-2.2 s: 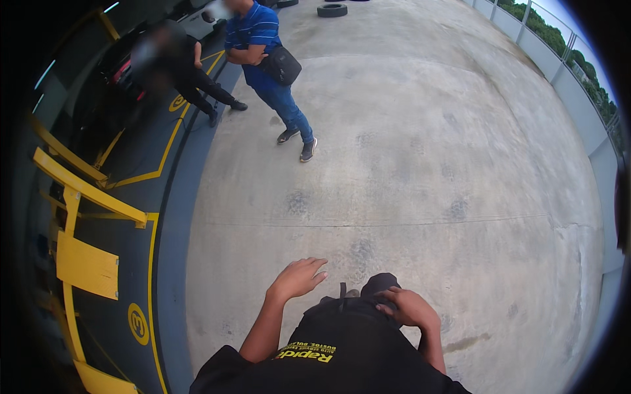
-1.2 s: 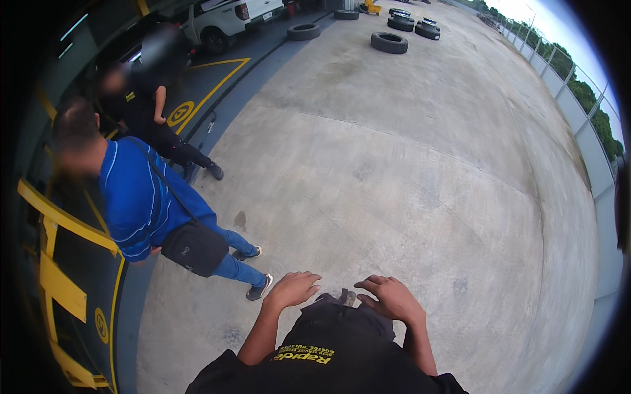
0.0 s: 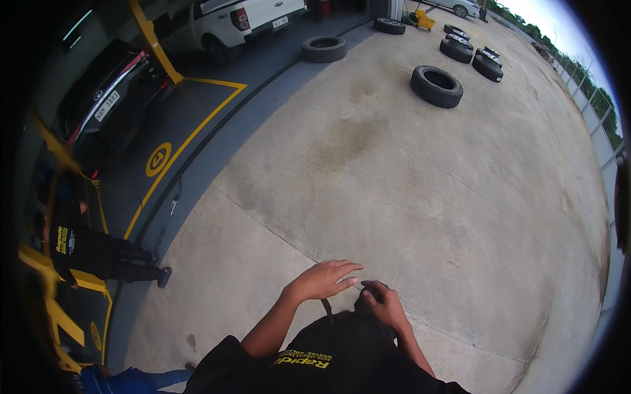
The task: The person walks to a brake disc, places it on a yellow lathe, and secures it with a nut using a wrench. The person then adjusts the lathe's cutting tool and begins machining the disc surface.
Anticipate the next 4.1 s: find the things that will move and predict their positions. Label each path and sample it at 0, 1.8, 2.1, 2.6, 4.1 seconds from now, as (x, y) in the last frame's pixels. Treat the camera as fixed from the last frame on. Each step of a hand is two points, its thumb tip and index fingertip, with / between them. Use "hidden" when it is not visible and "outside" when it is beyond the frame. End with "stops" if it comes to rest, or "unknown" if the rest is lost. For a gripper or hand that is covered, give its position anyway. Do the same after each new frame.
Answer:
left hand: (357, 281)/(360, 267) (371, 25)/(370, 28) (367, 5)/(367, 7) (356, 3)/(356, 4) outside
right hand: (366, 293)/(366, 283) (377, 15)/(376, 17) (374, 8)/(373, 9) outside outside

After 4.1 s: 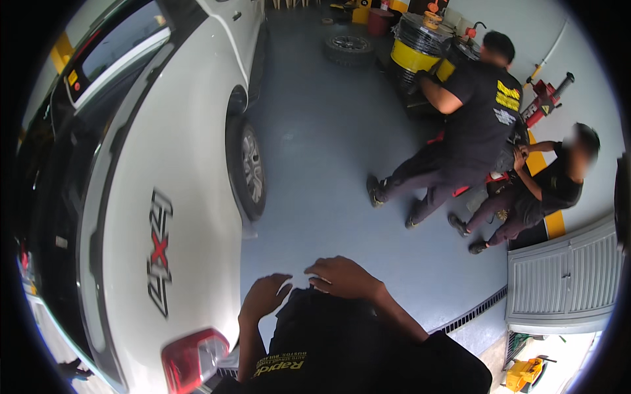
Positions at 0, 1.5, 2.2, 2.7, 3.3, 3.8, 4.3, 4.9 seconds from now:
vented metal brake disc: (326, 21) (326, 21) (326, 21) (326, 21) (326, 21) (326, 21) (327, 23) outside
left hand: (292, 286)/(291, 277) (300, 17)/(301, 19) outside/(302, 0) (297, 21)/(294, 22) (316, 7)/(314, 9) (332, 19)/(329, 21) (331, 22)/(328, 26) outside
right hand: (314, 282)/(312, 272) (324, 15)/(325, 16) outside outside outside (337, 10)/(337, 11) (338, 9)/(338, 10) outside

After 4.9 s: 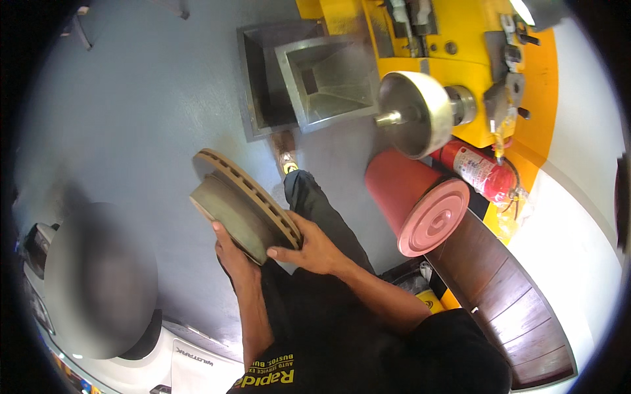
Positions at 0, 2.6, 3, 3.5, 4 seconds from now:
vented metal brake disc: (246, 205) (445, 94) (429, 81) (409, 89) (431, 109)
round metal spacer with yellow mark: hidden (518, 89) (518, 89) (520, 81) (345, 139)
left hand: (212, 221)/(231, 208) (424, 138)/(423, 119) (524, 104)/(530, 83) (519, 109)/(524, 90) (372, 152)/(340, 108)
right hand: (269, 248)/(273, 213) (450, 132)/(447, 114) (442, 138)/(434, 116) (417, 148)/(420, 118) (460, 130)/(458, 115)

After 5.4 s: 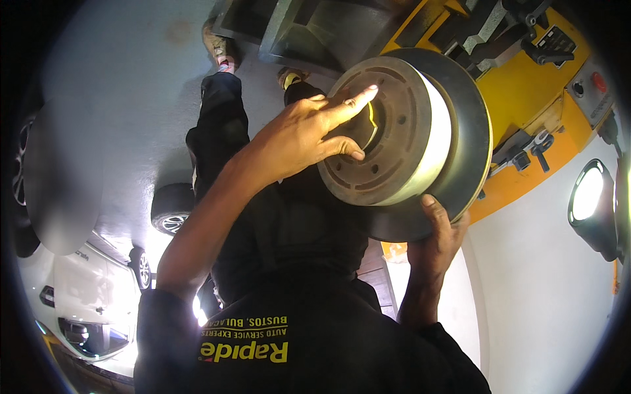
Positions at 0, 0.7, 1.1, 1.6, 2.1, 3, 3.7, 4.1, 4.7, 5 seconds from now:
vented metal brake disc: (409, 140) (409, 130) (407, 133) (409, 136) (409, 136) (413, 137) (404, 136) (404, 134) (410, 160) (402, 157)
round metal spacer with yellow mark: (363, 126) (361, 117) (360, 125) (364, 123) (365, 121) (369, 118) (355, 116) (351, 116) hidden hidden
steel hex nut: (521, 160) (521, 160) (521, 160) (521, 160) (521, 160) (521, 160) (521, 160) (520, 154) (348, 106) (355, 110)
left hand: (356, 155)/(367, 94) (342, 141)/(352, 98) (350, 148)/(373, 95) (353, 146)/(365, 94) (360, 141)/(358, 99) (371, 132)/(331, 116) (364, 125)/(324, 85) (360, 124)/(327, 90) (385, 129)/(349, 107) (384, 126)/(344, 110)
right hand: (427, 195)/(433, 179) (428, 189)/(433, 174) (429, 194)/(438, 175) (425, 196)/(429, 180) (428, 192)/(436, 175) (444, 181)/(443, 173) (511, 166)/(533, 163) (508, 151)/(526, 144) (351, 121)/(328, 92) (354, 123)/(340, 97)

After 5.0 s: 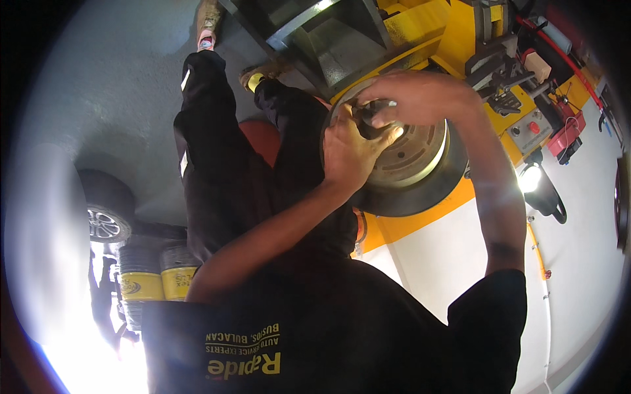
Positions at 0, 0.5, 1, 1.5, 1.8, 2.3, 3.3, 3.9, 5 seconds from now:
vented metal brake disc: (404, 156) (400, 153) (401, 153) (400, 154) (400, 155) (399, 155) (404, 155) (406, 140) (407, 143)
left hand: (396, 129)/(361, 109) (396, 131)/(365, 110) (394, 128)/(359, 102) (395, 129)/(363, 109) (396, 131)/(364, 113) (397, 131)/(364, 113) (397, 132)/(364, 114) (396, 131)/(361, 108) (385, 112)/(376, 94)
right hand: (381, 120)/(366, 98) (377, 109)/(369, 90) (378, 113)/(368, 94) (371, 120)/(369, 91) (369, 115)/(369, 86) (369, 109)/(368, 80) (365, 116)/(369, 91) (461, 164)/(470, 159) (407, 193)/(409, 186)

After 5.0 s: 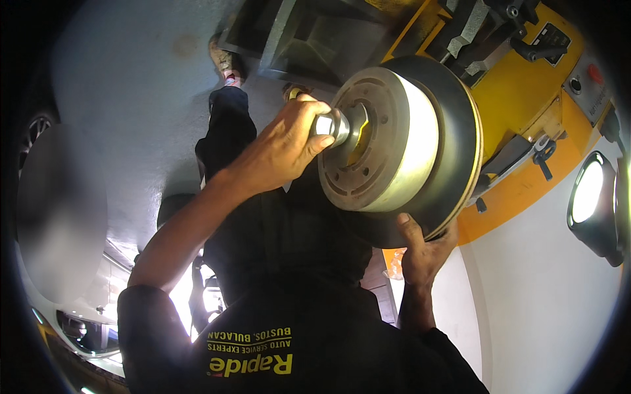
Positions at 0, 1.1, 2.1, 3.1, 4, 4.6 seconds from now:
steel hex nut: (330, 127) (329, 128) (329, 130) (299, 111) (319, 116) (333, 125)
silver open-end wrench: (520, 163) (520, 163) (520, 163) (520, 163) (467, 282) (302, 237)
left hand: (331, 127)/(326, 105) (320, 111)/(311, 114) (312, 150)/(314, 110) (284, 132)/(273, 114) (304, 120)/(304, 103) (324, 156)/(325, 165)
right hand: (405, 213)/(418, 200) (404, 216)/(419, 199) (406, 214)/(421, 195) (396, 196)/(417, 186) (433, 287)/(445, 268) (292, 244)/(307, 222)

